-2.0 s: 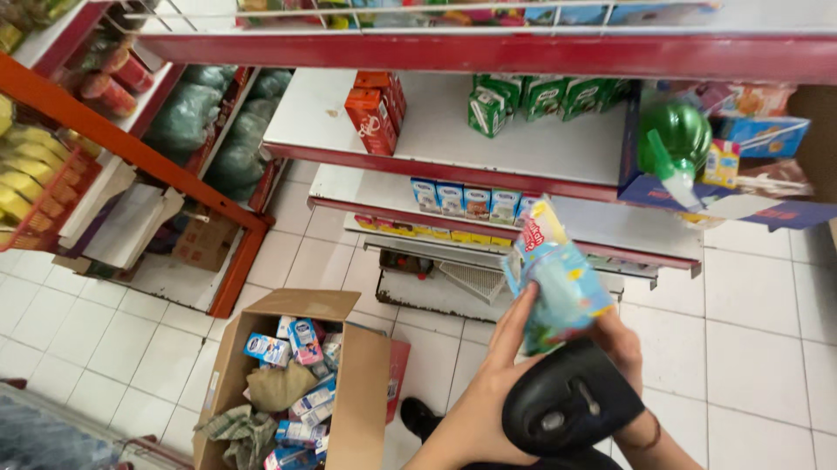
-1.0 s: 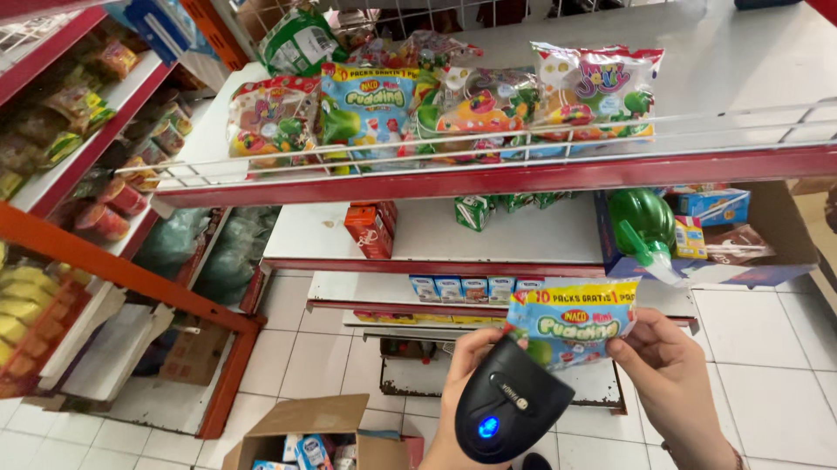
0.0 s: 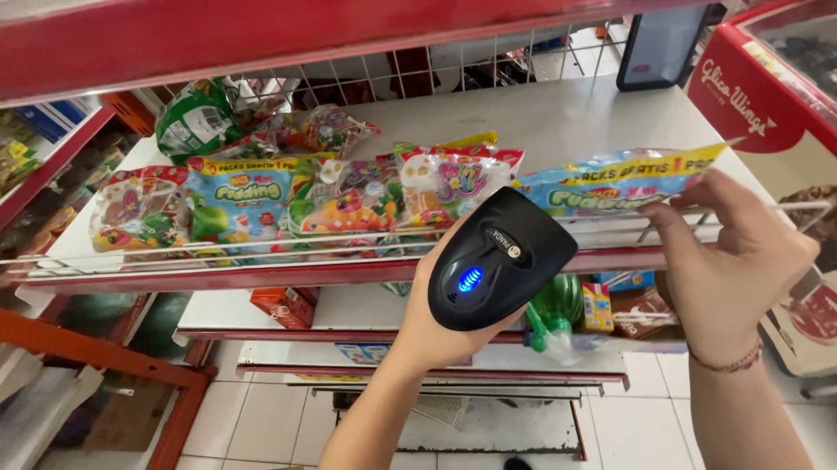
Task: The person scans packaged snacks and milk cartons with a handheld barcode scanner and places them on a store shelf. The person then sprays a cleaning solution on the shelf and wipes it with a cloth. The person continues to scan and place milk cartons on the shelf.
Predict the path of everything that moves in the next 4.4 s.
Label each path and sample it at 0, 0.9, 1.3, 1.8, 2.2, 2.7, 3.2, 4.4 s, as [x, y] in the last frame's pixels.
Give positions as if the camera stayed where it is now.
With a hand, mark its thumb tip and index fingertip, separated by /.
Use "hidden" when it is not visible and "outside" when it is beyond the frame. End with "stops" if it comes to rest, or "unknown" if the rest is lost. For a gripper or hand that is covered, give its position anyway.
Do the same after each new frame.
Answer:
blue and yellow pudding snack pack: [612, 187] [588, 184] [556, 187] [556, 187] hidden hidden hidden hidden
black handheld barcode scanner: [500, 261] [545, 265] [523, 275] [392, 384] outside outside outside outside
left hand: [529, 306]/[499, 207] [533, 316]/[531, 221] [525, 315]/[522, 244] [428, 399]/[403, 373] outside outside outside outside
right hand: [652, 201]/[686, 176] [645, 211]/[658, 190] [627, 228]/[635, 209] [451, 339]/[446, 335] [264, 461]/[251, 460] outside outside outside

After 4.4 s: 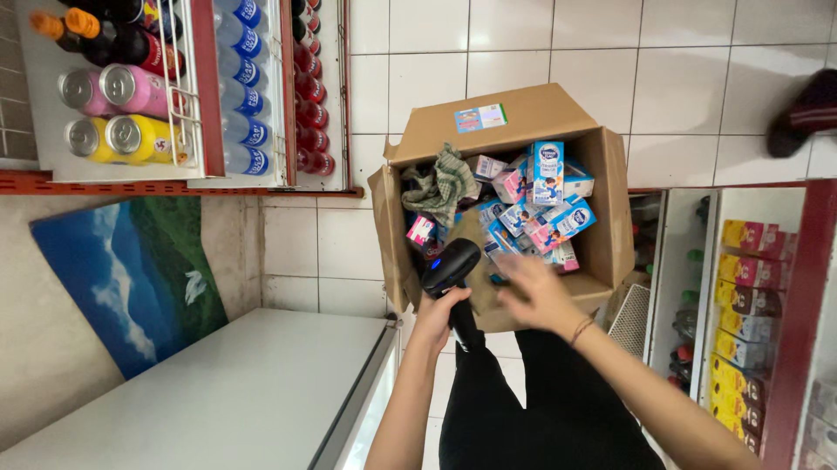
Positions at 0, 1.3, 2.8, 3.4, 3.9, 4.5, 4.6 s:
black handheld barcode scanner: [451, 270] [509, 245] [529, 260] [522, 270] [538, 265] [564, 261] [562, 263]
open cardboard box of milk cartons: [500, 211] [500, 211] [528, 245] [516, 264] [514, 264] [539, 276] [538, 278]
olive-brown cleaning cloth: [481, 268] [541, 203] [541, 203] [546, 221] [546, 227] [565, 260] [567, 263]
left hand: [466, 293]/[458, 278] [502, 281]/[505, 241] [456, 191]/[451, 165] [492, 178]/[486, 182] [476, 200]/[462, 196] [466, 255]/[451, 256] [465, 256]/[450, 254]
right hand: [505, 292]/[503, 261] [484, 318]/[488, 283] [594, 286]/[668, 290] [543, 330]/[545, 338] [578, 314]/[586, 311] [635, 286]/[665, 275] [630, 306]/[660, 295]

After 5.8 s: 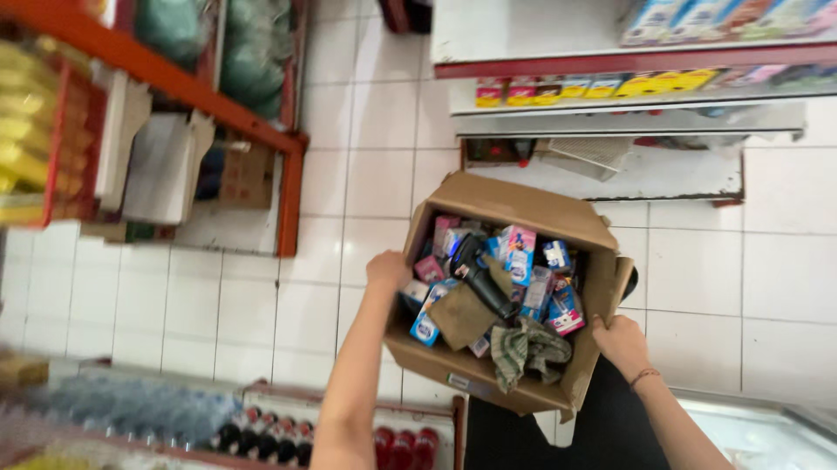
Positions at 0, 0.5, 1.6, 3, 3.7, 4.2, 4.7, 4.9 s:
black handheld barcode scanner: [476, 272] [509, 279] [754, 258] [832, 287] outside stops
open cardboard box of milk cartons: [504, 295] [529, 305] [757, 284] [827, 308] [818, 277] stops
olive-brown cleaning cloth: [462, 315] [492, 325] [722, 278] [800, 288] [829, 255] stops
left hand: [406, 266]/[401, 267] [428, 276]/[415, 277] [698, 217]/[681, 209] [821, 233]/[815, 226] outside outside outside outside
right hand: [593, 315]/[608, 333] [639, 318]/[648, 333] outside/[832, 367] outside outside outside outside outside

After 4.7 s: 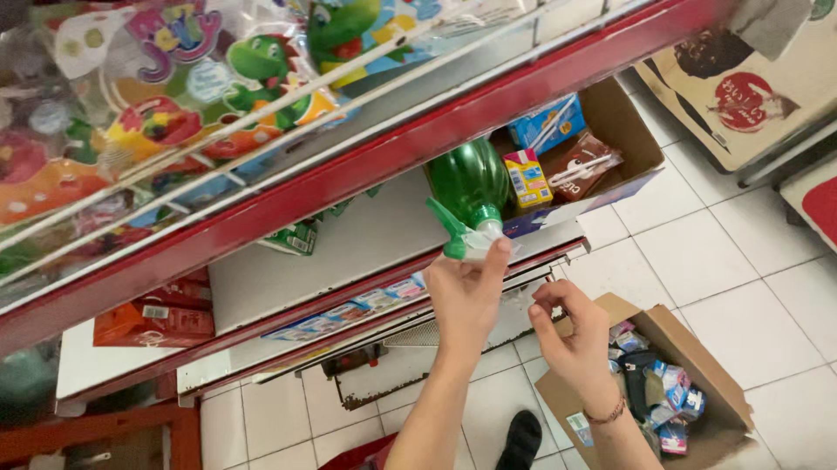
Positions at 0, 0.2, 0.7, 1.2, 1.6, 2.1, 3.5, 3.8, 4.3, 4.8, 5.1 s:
green spray bottle: [469, 189] [463, 190] [391, 328] outside outside outside [412, 395] [417, 383] [447, 353] [493, 323] [534, 304]
red Bintang crate: [360, 458] [360, 458] [360, 458] [360, 458] outside [399, 467] [476, 465] [473, 437] [457, 419] stops
left hand: [501, 249]/[500, 260] [459, 243]/[478, 254] [348, 392]/[351, 412] outside outside outside [398, 431]/[397, 430] [424, 428]/[420, 427] [458, 370]/[438, 318] [496, 293]/[483, 277] [543, 269]/[528, 256]
right hand: [536, 307]/[539, 299] [535, 297]/[540, 289] [419, 362]/[425, 308] outside outside outside [420, 394]/[417, 378] [424, 381]/[421, 364] [462, 361]/[453, 330] [484, 342]/[495, 296] [519, 322]/[533, 282]

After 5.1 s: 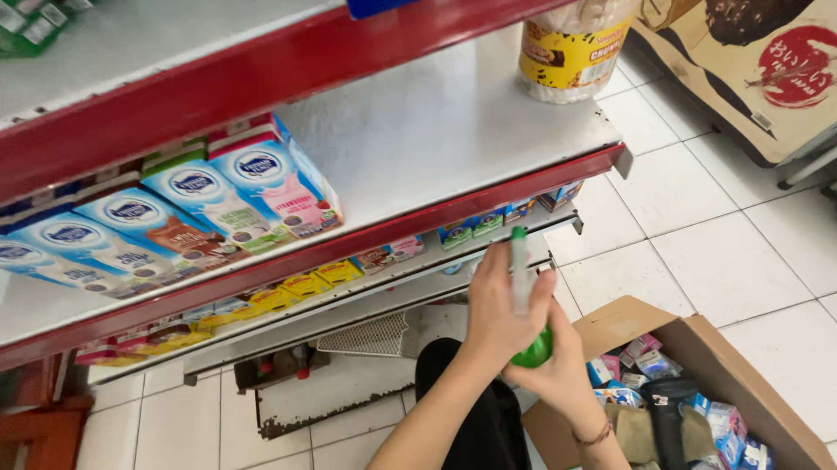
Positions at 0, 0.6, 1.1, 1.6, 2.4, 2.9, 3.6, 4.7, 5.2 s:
green spray bottle: [528, 333] [492, 343] [335, 397] [159, 446] outside outside [326, 433] [527, 378] [632, 378]
left hand: [548, 274]/[525, 254] [508, 276]/[485, 261] [326, 326]/[313, 321] [126, 381]/[121, 377] outside [138, 422]/[145, 427] [328, 363]/[321, 361] [561, 327]/[550, 318] [643, 380]/[636, 357]
right hand: [502, 361]/[526, 301] [473, 369]/[494, 308] [340, 426]/[350, 350] outside/[193, 395] outside/[49, 455] outside/[182, 440] [334, 446]/[351, 388] [505, 390]/[537, 354] [631, 427]/[665, 417]

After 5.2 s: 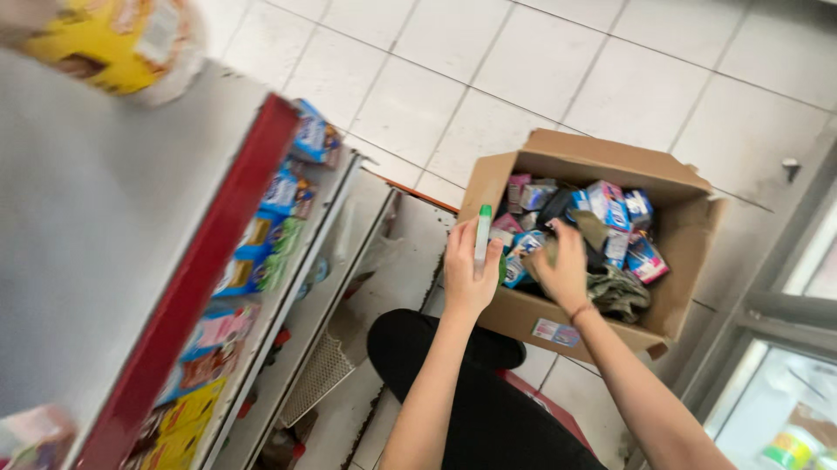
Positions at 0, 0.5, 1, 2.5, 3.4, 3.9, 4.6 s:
olive-brown cleaning cloth: [556, 257] [553, 267] [587, 243] [311, 366] [192, 285] [240, 111] [172, 310]
green spray bottle: [489, 251] [525, 236] [525, 242] [424, 287] stops
left hand: [500, 239]/[484, 221] [542, 244]/[519, 239] [526, 257]/[510, 216] [252, 449]/[302, 374] [176, 314]/[141, 284] [256, 143]/[219, 89] [159, 353]/[120, 317]
right hand: [540, 251]/[555, 222] [591, 236]/[600, 227] [621, 246]/[625, 238] [322, 381]/[316, 365] [306, 293]/[293, 276] [343, 219]/[333, 200] [243, 310]/[231, 300]

